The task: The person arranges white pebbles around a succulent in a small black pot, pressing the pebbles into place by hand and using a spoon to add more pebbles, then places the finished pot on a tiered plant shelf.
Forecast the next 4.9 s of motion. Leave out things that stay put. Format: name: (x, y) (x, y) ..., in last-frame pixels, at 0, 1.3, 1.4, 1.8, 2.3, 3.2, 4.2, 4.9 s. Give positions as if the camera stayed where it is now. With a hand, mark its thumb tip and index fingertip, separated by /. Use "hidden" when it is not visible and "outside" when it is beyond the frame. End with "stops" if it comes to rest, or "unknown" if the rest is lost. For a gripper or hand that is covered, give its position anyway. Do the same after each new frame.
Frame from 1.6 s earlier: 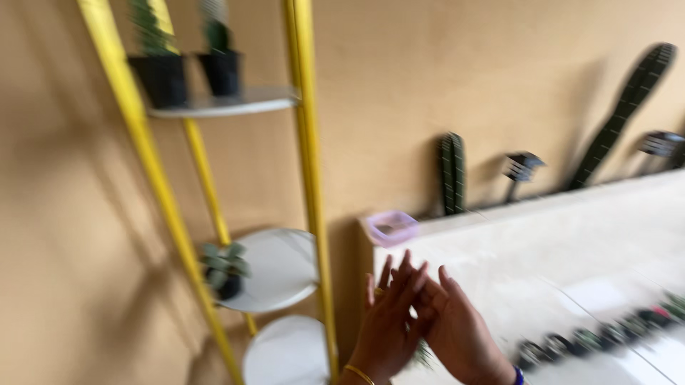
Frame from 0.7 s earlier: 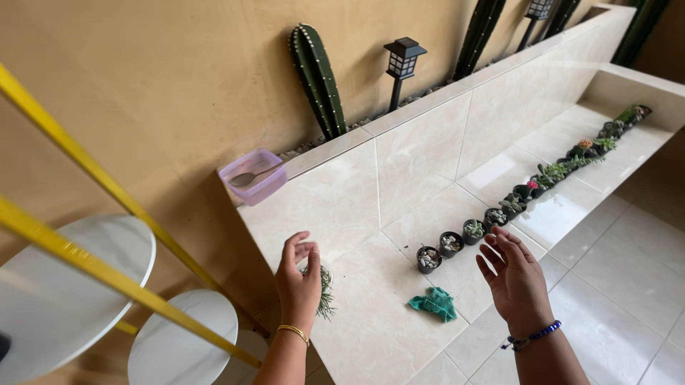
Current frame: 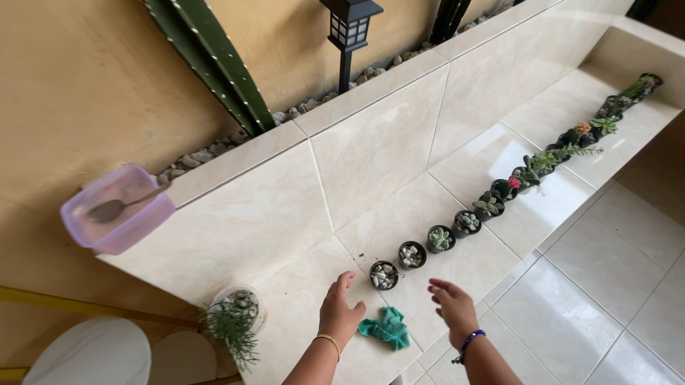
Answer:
small black pot of pebbles: (383, 276) (373, 277) (368, 275) (318, 271) (260, 282) (242, 292) (273, 308) (285, 308)
dried branching plant stems: hidden (374, 248) (367, 246) (300, 253) outside hidden hidden hidden
left hand: (364, 303)/(353, 274) (386, 290)/(362, 262) (381, 289)/(354, 260) (341, 287)/(295, 254) (294, 305)/(227, 264) (285, 317)/(213, 274) (313, 350)/(246, 283) (328, 352)/(260, 283)
right hand: (435, 289)/(430, 282) (391, 276)/(392, 273) (386, 272)/(387, 268) (354, 250)/(349, 237) (288, 268)/(286, 256) (271, 254)/(267, 235) (290, 255)/(294, 245) (261, 310)/(259, 291)

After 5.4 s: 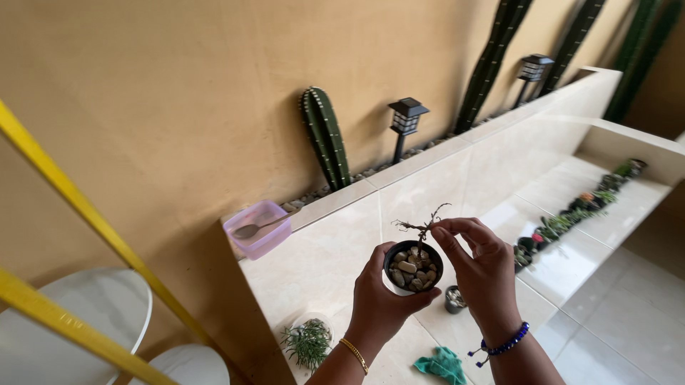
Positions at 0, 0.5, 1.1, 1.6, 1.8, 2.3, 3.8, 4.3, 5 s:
small black pot of pebbles: (413, 267) (487, 306) (460, 282) (387, 289) (383, 294) (407, 288) (452, 313) (396, 308) (355, 323)
dried branching plant stems: (424, 228) (543, 277) (498, 325) (427, 343) (418, 338) stops
left hand: (442, 291)/(405, 250) (513, 341)/(478, 284) (482, 301)/(444, 267) (411, 301)/(370, 279) (407, 305)/(366, 283) (433, 303)/(392, 275) (470, 331)/(421, 292) (397, 337)/(348, 296) outside/(291, 375)
right hand: (435, 232)/(434, 229) (581, 292)/(573, 287) (520, 330)/(513, 334) (430, 332)/(427, 330) (422, 333)/(420, 328) (440, 301)/(432, 294) (462, 349)/(432, 278) (391, 331)/(388, 287) (351, 339)/(358, 310)

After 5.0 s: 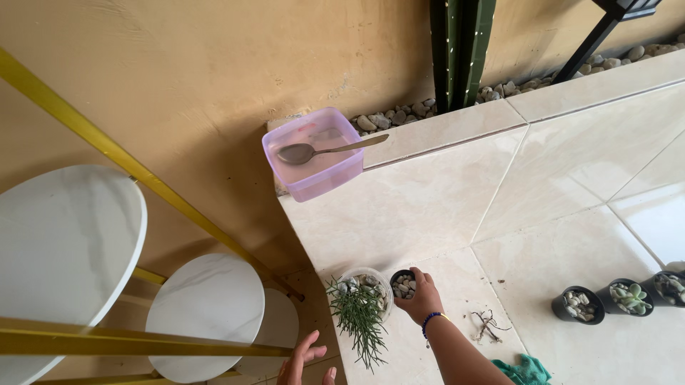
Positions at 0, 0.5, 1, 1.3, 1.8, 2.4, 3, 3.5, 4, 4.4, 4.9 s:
small black pot of pebbles: (579, 306) (579, 306) (579, 306) (567, 308) (636, 324) outside outside outside outside outside outside
left hand: (331, 366)/(311, 330) (365, 338)/(356, 313) (486, 348)/(486, 304) (511, 353)/(501, 309) (590, 369)/(538, 300) outside/(658, 350) outside outside/(677, 340) outside/(643, 330) outside/(660, 348) outside/(618, 330)
right hand: (395, 300)/(413, 268) (452, 314)/(463, 301) (564, 334)/(582, 291) (565, 334)/(549, 284) (606, 357)/(597, 277) outside outside outside outside outside outside

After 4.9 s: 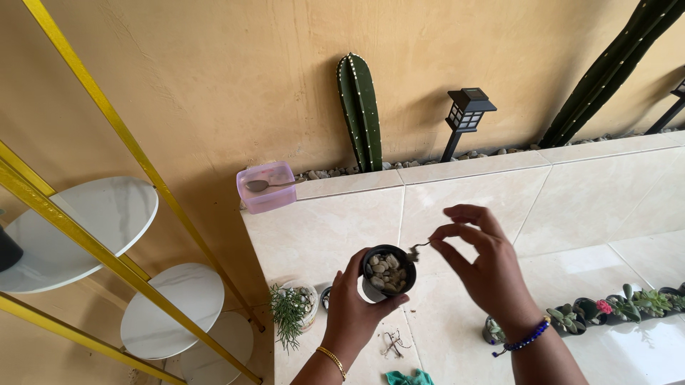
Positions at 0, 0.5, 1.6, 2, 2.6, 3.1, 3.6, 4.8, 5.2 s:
small dried root piece: (415, 251) (391, 324) stops
left hand: (409, 301)/(373, 254) (397, 295)/(364, 247) (409, 303)/(378, 252) (409, 301)/(374, 250) stops
right hand: (434, 246)/(436, 239) (399, 277)/(391, 260) (391, 260)/(389, 252) (418, 246)/(418, 238) (415, 244)/(420, 241) (438, 246)/(440, 236) (406, 272)/(403, 263) (429, 260)/(424, 245) (409, 283)/(401, 266)

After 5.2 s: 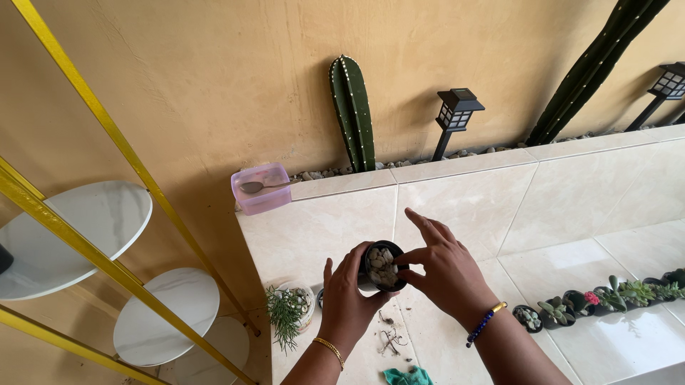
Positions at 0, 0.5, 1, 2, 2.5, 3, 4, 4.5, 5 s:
small black pot of pebbles: (382, 267) (381, 267) (384, 267) (392, 278) (394, 277) (387, 272) (381, 277) (389, 279) (388, 277)
left hand: (399, 292)/(371, 245) (400, 291)/(369, 244) (402, 293)/(372, 245) (415, 309)/(385, 258) (414, 309)/(384, 254) (410, 302)/(375, 250) (403, 305)/(370, 255) (410, 310)/(380, 259) (408, 308)/(376, 254)
right hand: (403, 278)/(395, 262) (397, 266)/(399, 262) (401, 275)/(394, 260) (401, 268)/(399, 257) (410, 291)/(412, 285) (437, 249)/(433, 238) (446, 249)/(446, 242) (398, 268)/(397, 262) (413, 271)/(410, 264)

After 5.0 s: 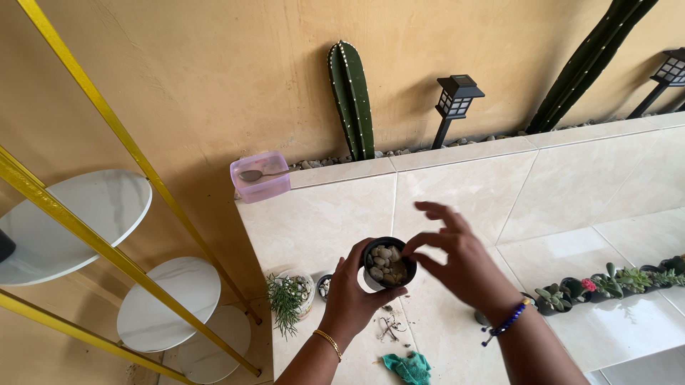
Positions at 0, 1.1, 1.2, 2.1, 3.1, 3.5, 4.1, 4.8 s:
small black pot of pebbles: (389, 264) (385, 265) (385, 264) (378, 259) (365, 260) (373, 281) (373, 279) (354, 277)
left hand: (408, 293)/(377, 242) (406, 294)/(376, 243) (405, 294)/(376, 242) (400, 288)/(369, 241) (385, 281)/(350, 242) (389, 301)/(362, 263) (342, 326)/(314, 293) (339, 365)/(321, 340)
right hand: (413, 257)/(410, 250) (395, 271)/(389, 261) (398, 274)/(389, 265) (394, 262)/(392, 260) (434, 242)/(440, 239) (374, 301)/(375, 246) (371, 297)/(371, 265) (352, 290)/(352, 262)

